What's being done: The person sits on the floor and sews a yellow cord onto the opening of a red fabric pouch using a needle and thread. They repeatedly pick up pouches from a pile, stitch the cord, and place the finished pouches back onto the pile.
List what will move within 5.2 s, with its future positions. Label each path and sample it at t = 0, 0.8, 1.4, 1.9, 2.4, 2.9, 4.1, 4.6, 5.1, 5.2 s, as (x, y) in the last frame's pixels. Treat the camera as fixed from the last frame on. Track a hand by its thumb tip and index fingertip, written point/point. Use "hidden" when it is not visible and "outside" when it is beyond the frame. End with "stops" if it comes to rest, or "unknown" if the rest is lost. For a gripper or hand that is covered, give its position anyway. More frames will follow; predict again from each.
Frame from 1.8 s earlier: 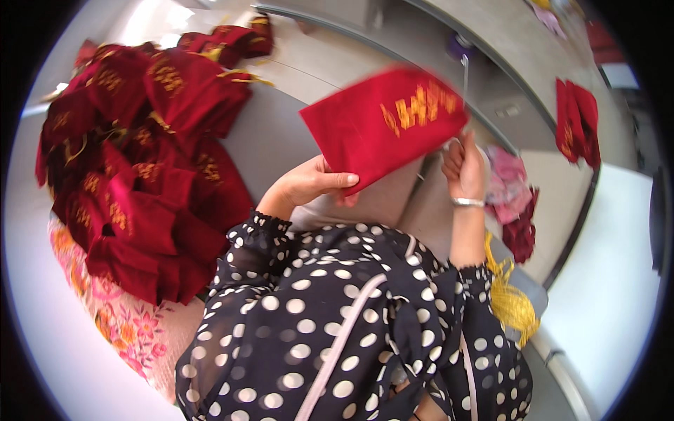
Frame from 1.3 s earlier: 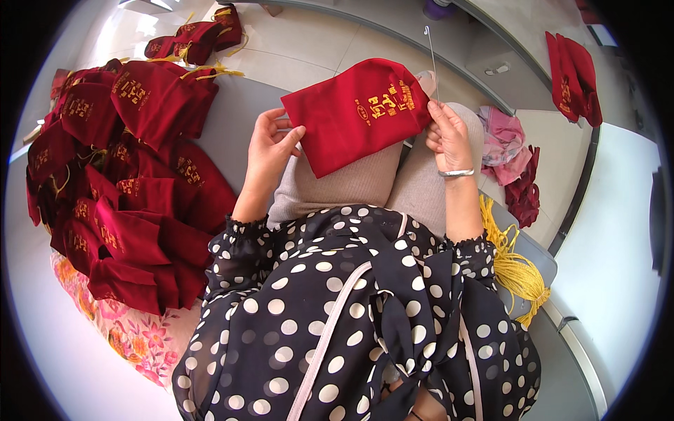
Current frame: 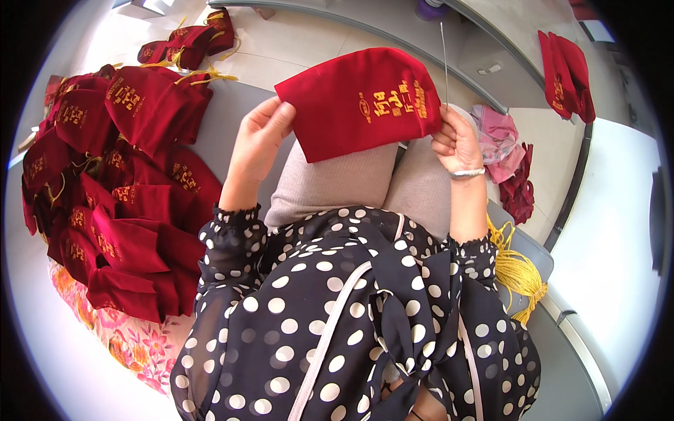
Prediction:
red pouch with gold print: (360, 103) (332, 80) (342, 81) (364, 89) (379, 107) (379, 100) (358, 98) (370, 112) (377, 141) (378, 141)
long metal threading needle: (445, 65) (379, 91) (355, 122) hidden hidden hidden (329, 124) (348, 134) (373, 147) (369, 141)
yellow tasseled cord: hidden hidden hidden hidden hidden hidden (513, 227) (500, 179) (463, 150) (463, 145)
left hand: (296, 113)/(306, 105) (286, 80)/(305, 75) (308, 84)/(321, 77) (362, 130)/(364, 119) (348, 109)/(349, 99) (341, 108)/(342, 96) (314, 96)/(320, 90) (345, 109)/(345, 100) (362, 121)/(364, 109) (364, 124)/(366, 112)
right hand: (441, 110)/(440, 110) (426, 159)/(419, 128) (397, 170)/(382, 144) (393, 148)/(377, 121) (396, 161)/(389, 130) (376, 155)/(381, 126) (489, 187)/(495, 190) (436, 113)/(439, 106) (369, 75)/(365, 69) (374, 76)/(372, 71)

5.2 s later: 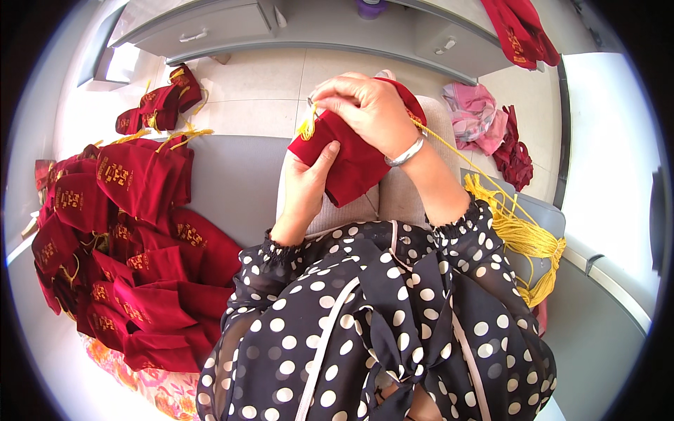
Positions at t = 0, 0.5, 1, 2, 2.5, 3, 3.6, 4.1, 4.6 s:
red pouch with gold print: (353, 156) (359, 161) (363, 158) (364, 160) (361, 138) (350, 126) (348, 121) (308, 96) (266, 97)
long metal threading needle: (344, 158) (351, 160) (350, 161) (352, 156) (348, 153) (345, 140) (360, 164) (361, 144) (504, 141)
yellow tasseled cord: (432, 135) (441, 148) (418, 141) (422, 129) (386, 117) (394, 126) (404, 124) (380, 85) (364, 102)
left hand: (334, 144)/(334, 131) (348, 151)/(347, 137) (350, 150)/(346, 133) (357, 150)/(358, 142) (337, 132)/(341, 119) (320, 110)/(325, 100) (313, 102)/(316, 95) (278, 89)/(277, 81) (235, 95)/(238, 87)
right hand: (327, 97)/(325, 92) (333, 109)/(332, 107) (333, 116)/(327, 108) (336, 96)/(338, 90) (390, 133)/(402, 132) (381, 193)/(383, 187) (388, 205)/(386, 201) (398, 178)/(392, 171) (512, 172)/(506, 170)

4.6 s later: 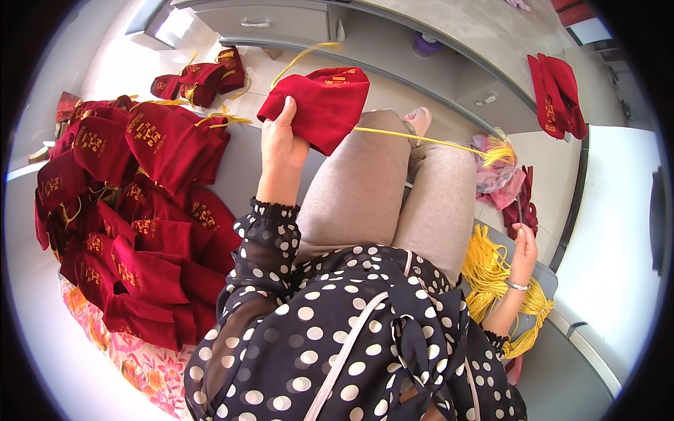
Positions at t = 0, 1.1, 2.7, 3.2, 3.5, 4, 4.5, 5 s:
red pouch with gold print: (318, 107) (347, 129) (395, 162) (407, 181) (397, 193) (407, 158) (365, 112) (340, 99)
long metal threading needle: (518, 200) (550, 189) (443, 100) (435, 110) (405, 134) (384, 156) (387, 202) (407, 184)
yellow tasseled cord: (400, 135) (446, 144) (433, 82) (445, 131) (403, 98) (386, 83) (354, 179) (364, 143)
left hand: (290, 96)/(293, 89) (377, 172)/(368, 148) (395, 183)/(400, 168) (395, 183)/(396, 171) (391, 164)/(395, 155) (385, 139)/(389, 127) (341, 95)/(340, 83) (298, 72)/(309, 75)
right hand: (519, 229)/(514, 227) (540, 204)/(535, 192) (412, 152)/(410, 141) (440, 90)/(426, 100) (415, 148)/(412, 137) (389, 223)/(388, 223) (404, 244)/(407, 243) (446, 207)/(439, 207)

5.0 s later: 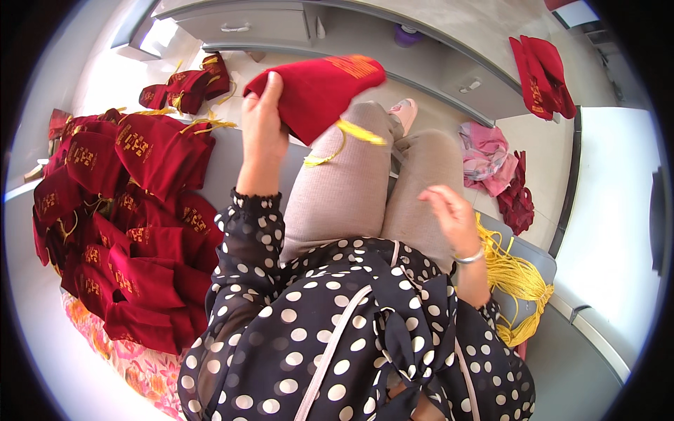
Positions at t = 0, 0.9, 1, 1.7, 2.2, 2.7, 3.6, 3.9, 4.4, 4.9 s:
red pouch with gold print: (316, 95) (304, 103) (301, 104) (319, 115) (329, 120) (372, 147) (359, 140) (368, 151) (364, 177) (368, 139)
long metal threading needle: (389, 174) (439, 113) (429, 92) (420, 58) (422, 57) (437, 55) (415, 56) (397, 63) (350, 166) (350, 146)
yellow tasseled cord: (343, 137) (414, 74) (413, 75) (389, 75) (381, 90) (391, 99) (394, 119) (392, 104) (365, 94) (370, 89)
left hand: (273, 72)/(285, 74) (309, 107)/(299, 110) (307, 111)/(305, 108) (309, 120)/(317, 111) (317, 128)/(321, 125) (338, 130)/(354, 125) (352, 151)/(359, 127) (351, 164)/(353, 138) (353, 149)/(353, 138) (349, 120)/(349, 109)
right hand: (432, 196)/(425, 196) (449, 105)/(439, 99) (440, 79)/(432, 77) (419, 51)/(411, 49) (425, 59)/(412, 50) (434, 54)/(426, 48) (378, 96)/(377, 96) (413, 47)/(391, 44) (356, 119)/(354, 112) (353, 209)/(355, 213)

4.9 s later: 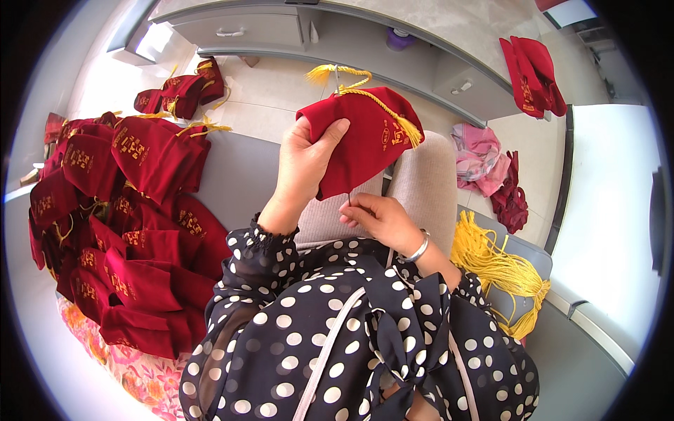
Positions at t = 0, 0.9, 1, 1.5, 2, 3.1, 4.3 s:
red pouch with gold print: (362, 139) (344, 121) (338, 121) (300, 99) (289, 98) (331, 144) (138, 158)
long metal threading needle: (344, 147) (361, 174) (364, 181) (356, 160) (391, 162) (370, 127) (401, 98)
yellow tasseled cord: (363, 91) (333, 74) (331, 71) (282, 55) (351, 123) (359, 203) (178, 136)
left hand: (344, 121)/(344, 111) (332, 106)/(332, 98) (322, 102)/(322, 94) (263, 88)/(269, 79) (261, 90)/(265, 80) (280, 156)/(301, 147) (147, 180)/(153, 162)
right hand: (349, 209)/(351, 213) (375, 207)/(372, 208) (377, 213)/(374, 214) (385, 192)/(377, 189) (406, 192)/(396, 185) (391, 164)/(384, 157) (416, 127)/(406, 132)

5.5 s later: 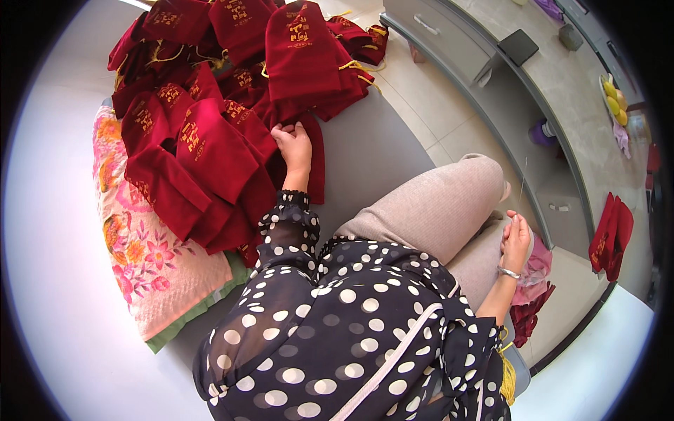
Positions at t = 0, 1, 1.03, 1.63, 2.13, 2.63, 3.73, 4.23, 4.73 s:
red pouch with gold print: (249, 93) (251, 95) (251, 94) (247, 96) (232, 89) (217, 82) (374, 132) (370, 155) (390, 157)
red pouch with gold print: hidden hidden hidden hidden (214, 80) (183, 83) (358, 117) (378, 115) (378, 115)
left hand: (298, 122)/(282, 123) (280, 117)/(275, 113) (279, 118)/(273, 113) (241, 114)/(233, 118) (213, 114)/(209, 111) (189, 118)/(191, 113) (318, 165)/(334, 155) (322, 163)/(315, 162) (334, 141)/(350, 139)

